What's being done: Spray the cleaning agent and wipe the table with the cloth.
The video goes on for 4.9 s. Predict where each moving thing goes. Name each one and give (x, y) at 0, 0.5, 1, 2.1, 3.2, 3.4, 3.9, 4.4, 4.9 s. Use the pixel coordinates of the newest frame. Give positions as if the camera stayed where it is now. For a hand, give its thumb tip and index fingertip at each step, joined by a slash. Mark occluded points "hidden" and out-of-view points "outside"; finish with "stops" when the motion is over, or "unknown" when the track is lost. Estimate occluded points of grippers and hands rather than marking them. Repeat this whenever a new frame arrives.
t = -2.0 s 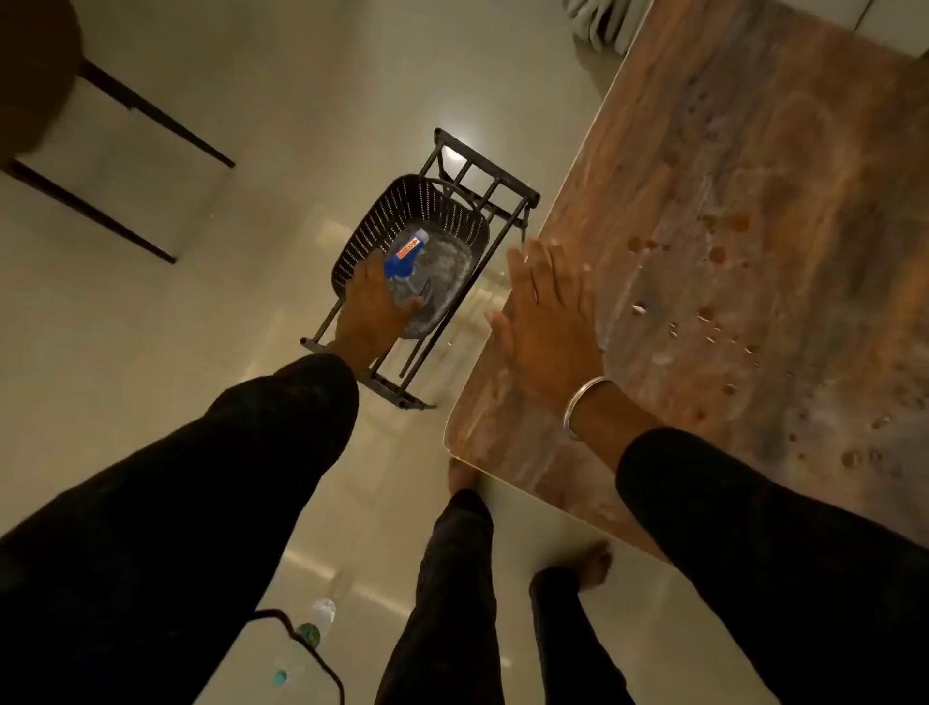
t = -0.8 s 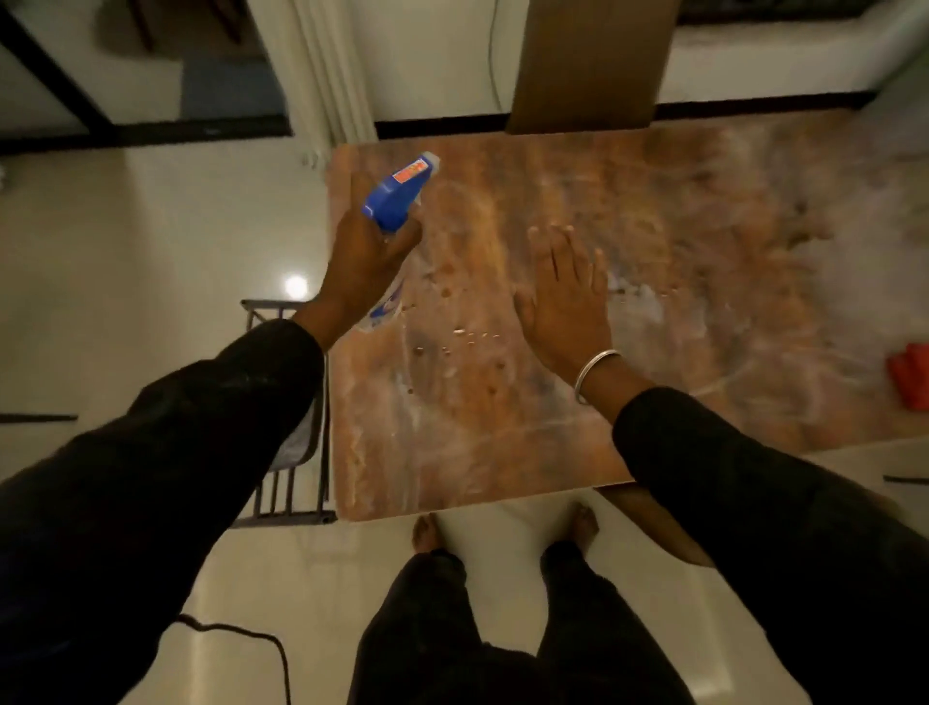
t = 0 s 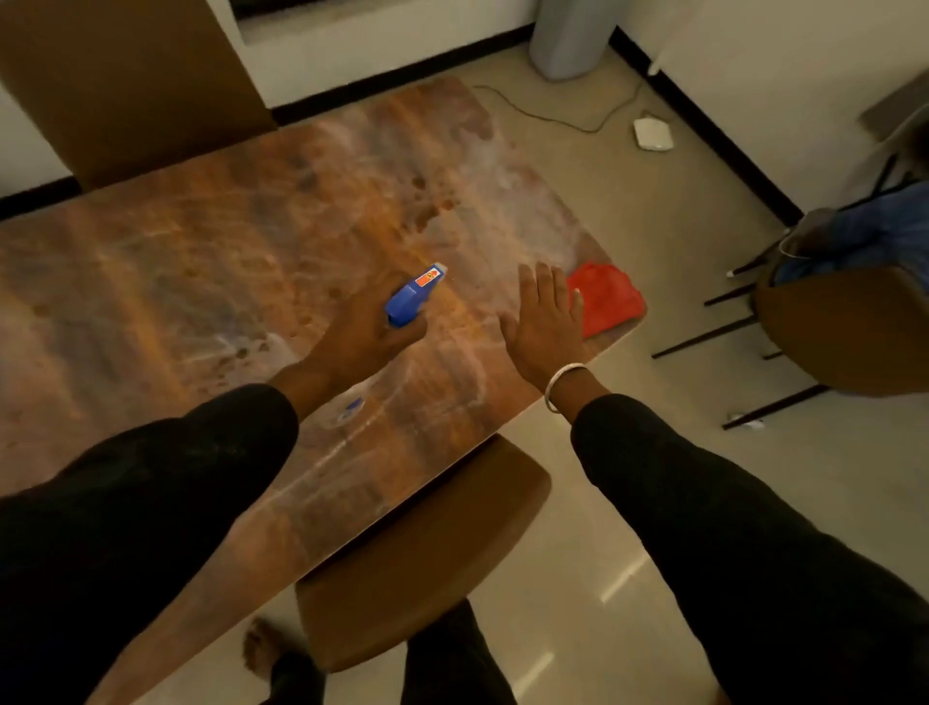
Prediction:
spray bottle with blue trigger head: (389, 329) (463, 317) (368, 311) outside outside outside outside outside outside
red cloth: (601, 298) (586, 306) (458, 282) (52, 352) outside outside outside outside outside
left hand: (424, 318)/(430, 301) (495, 308)/(492, 302) (402, 297)/(403, 282) outside outside outside outside outside outside
right hand: (503, 312)/(527, 268) (553, 296)/(580, 283) (453, 293)/(467, 255) outside outside outside outside outside outside

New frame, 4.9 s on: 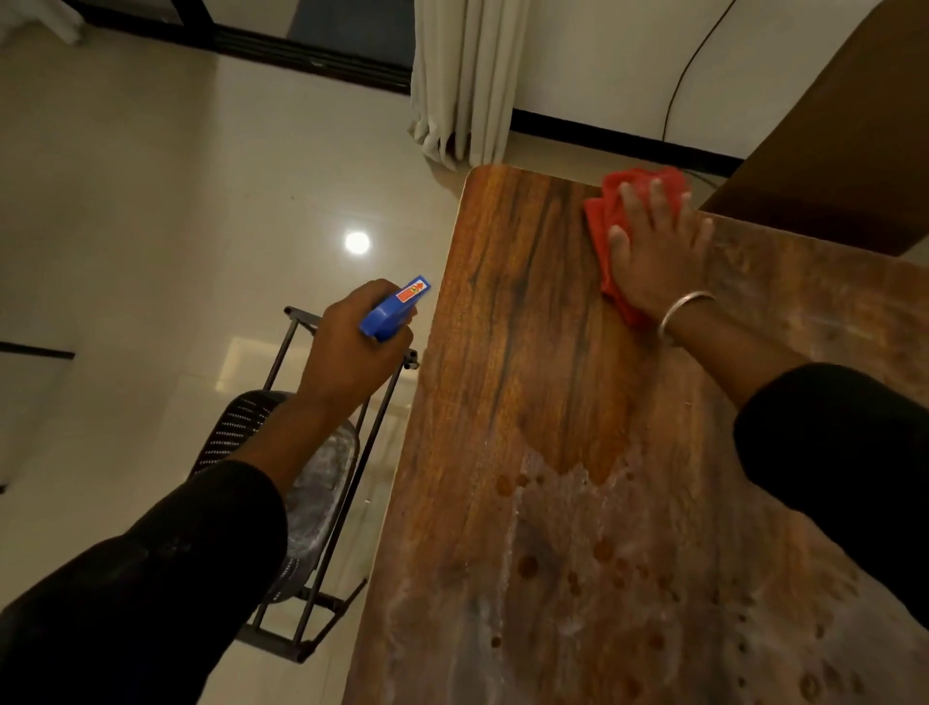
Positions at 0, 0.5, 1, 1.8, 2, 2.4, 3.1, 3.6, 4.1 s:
spray bottle with blue trigger head: (370, 339) (386, 324) (376, 324) (377, 332) (422, 312) (626, 322) (806, 302) (866, 303) (825, 309)
red cloth: (639, 240) (690, 317) (601, 400) (544, 354) (498, 416) (727, 382) (769, 406) (780, 299) (776, 288)
left hand: (407, 324)/(405, 306) (422, 315)/(420, 294) (424, 308)/(421, 292) (437, 302)/(427, 289) (491, 276)/(475, 267) (741, 286)/(719, 265) (881, 259)/(880, 267) (912, 265)/outside (902, 294)/(874, 287)
right hand: (616, 229)/(630, 190) (667, 309)/(685, 261) (573, 418)/(578, 356) (502, 351)/(518, 294) (461, 433)/(456, 372) (684, 374)/(713, 326) (729, 412)/(741, 356) (751, 295)/(747, 248) (741, 283)/(743, 234)

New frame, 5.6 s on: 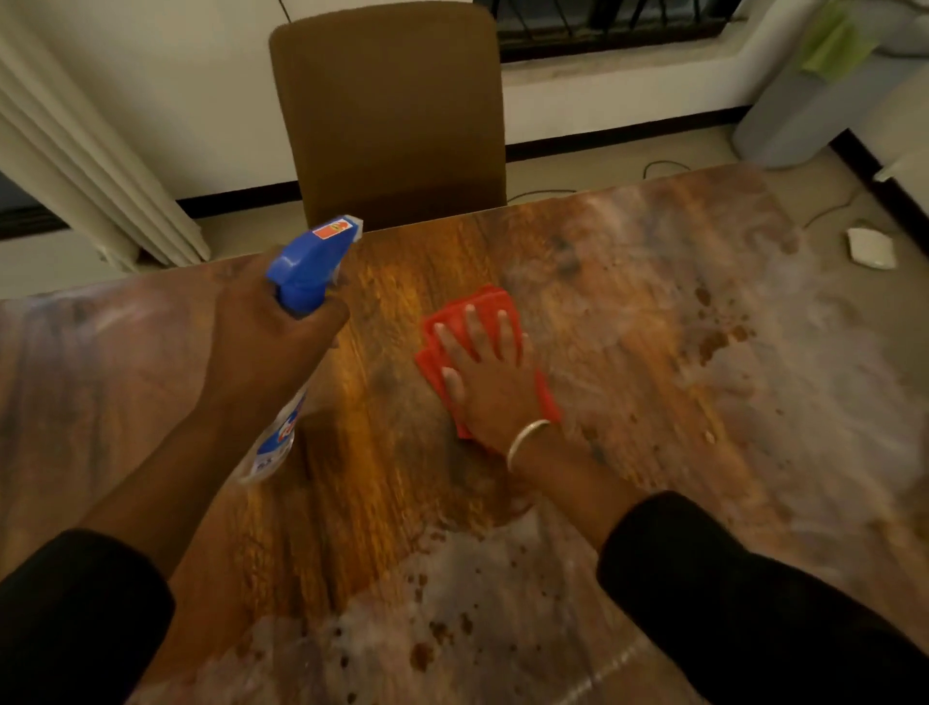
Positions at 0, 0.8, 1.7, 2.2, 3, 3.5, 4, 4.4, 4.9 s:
spray bottle with blue trigger head: (295, 334) (418, 277) (559, 277) (613, 275) (575, 218) (591, 193) (616, 184) (598, 189) (688, 180)
red cloth: (482, 363) (564, 315) (570, 314) (723, 338) (678, 262) (644, 233) (644, 209) (651, 227) (695, 220)
left hand: (334, 289)/(332, 292) (452, 217)/(438, 212) (603, 241)/(599, 247) (662, 248)/(646, 258) (623, 161)/(591, 162) (633, 158)/(622, 156) (652, 159)/(640, 154) (615, 166)/(622, 162) (735, 156)/(713, 150)
right hand: (450, 369)/(447, 323) (539, 315)/(538, 275) (535, 334)/(527, 303) (693, 340)/(699, 306) (642, 266)/(648, 233) (616, 229)/(617, 198) (616, 207)/(615, 177) (630, 229)/(626, 194) (671, 220)/(666, 194)

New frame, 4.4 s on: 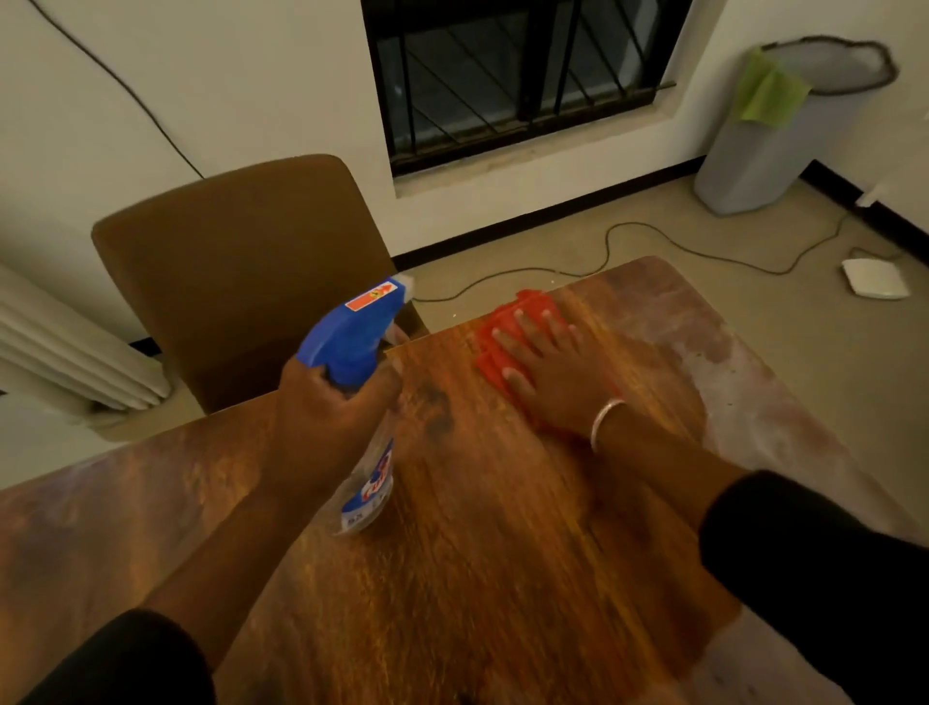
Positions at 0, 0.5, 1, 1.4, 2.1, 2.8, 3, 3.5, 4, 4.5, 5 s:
spray bottle with blue trigger head: (359, 398) (467, 376) (558, 352) (565, 346) (568, 351) (569, 359) (590, 366) (623, 407) (687, 619) outside outside
red cloth: (536, 359) (590, 342) (667, 337) (636, 322) (725, 363) (735, 383) (689, 447) (698, 448) (748, 523) outside outside
left hand: (391, 358)/(379, 364) (526, 335)/(496, 332) (596, 319)/(595, 310) (603, 321)/(601, 320) (618, 317)/(593, 324) (628, 322)/(595, 328) (646, 330)/(625, 329) (668, 403)/(656, 373) (701, 635)/(747, 649) outside outside
right hand: (509, 366)/(504, 324) (557, 348)/(554, 313) (636, 341)/(631, 305) (603, 336)/(593, 301) (714, 353)/(696, 318) (695, 369)/(702, 333) (651, 462)/(640, 411) (659, 457)/(654, 409) (702, 531)/(690, 483) outside outside

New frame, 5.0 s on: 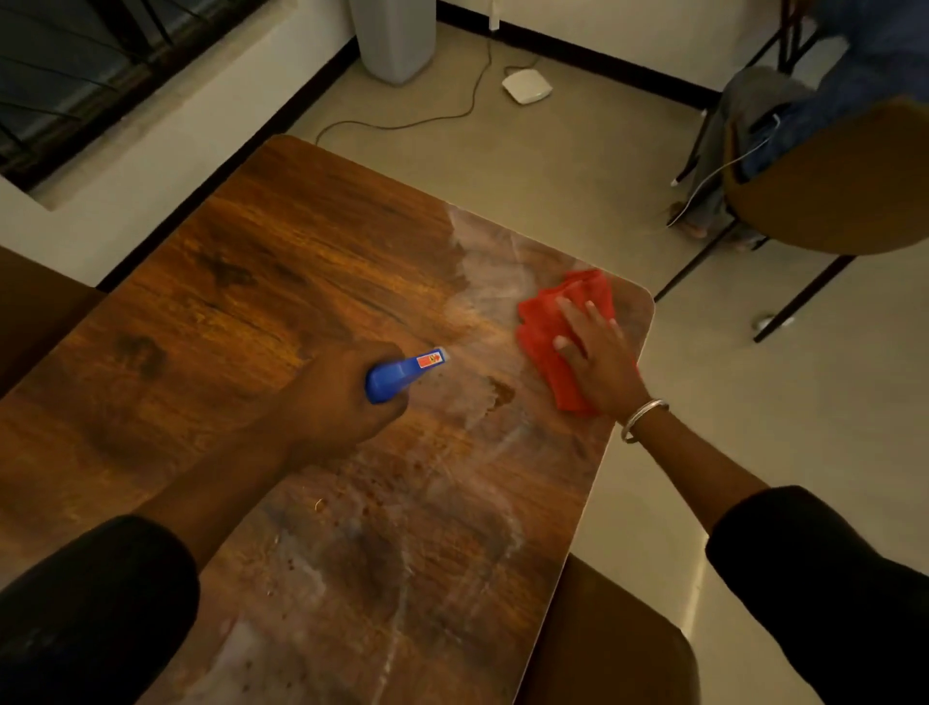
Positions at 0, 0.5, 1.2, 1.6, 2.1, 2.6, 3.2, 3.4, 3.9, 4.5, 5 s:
spray bottle with blue trigger head: (386, 390) (343, 339) (312, 300) (287, 290) (329, 287) (321, 290) (332, 278) (318, 284) (300, 294) (429, 309) (395, 326)
red cloth: (572, 337) (516, 433) (487, 333) (423, 380) (440, 271) (444, 220) (455, 233) (522, 263) (524, 259) (617, 323) (559, 457)
left hand: (409, 395)/(404, 379) (392, 313)/(375, 323) (345, 258)/(325, 265) (316, 240)/(305, 249) (366, 255)/(353, 258) (358, 258)/(339, 265) (364, 254)/(369, 242) (352, 255)/(339, 264) (331, 262)/(320, 279) (463, 285)/(453, 283) (431, 290)/(423, 293)
right hand: (558, 335)/(558, 300) (507, 475)/(488, 424) (467, 356)/(458, 315) (415, 423)/(393, 385) (421, 302)/(415, 269) (417, 229)/(421, 199) (425, 243)/(428, 213) (499, 283)/(500, 247) (493, 255)/(502, 227) (591, 323)/(597, 291) (532, 483)/(525, 430)

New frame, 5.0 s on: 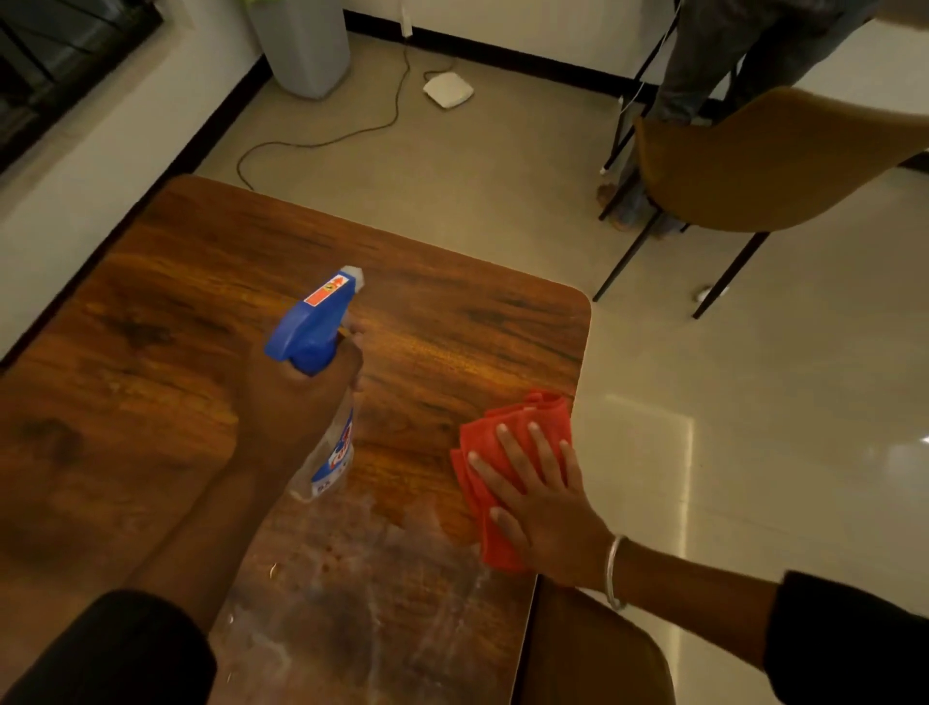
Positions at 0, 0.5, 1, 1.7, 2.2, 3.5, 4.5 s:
spray bottle with blue trigger head: (316, 381) (216, 444) (97, 550) outside outside outside outside
red cloth: (515, 475) (467, 465) (342, 453) (253, 552) (455, 556) (249, 685) outside
left hand: (349, 337)/(342, 342) (257, 396)/(239, 406) (141, 493)/(125, 507) outside outside outside outside
right hand: (492, 507)/(479, 453) (435, 502)/(419, 446) (295, 516)/(293, 459) (214, 630)/(188, 567) (375, 570)/(397, 502) outside outside

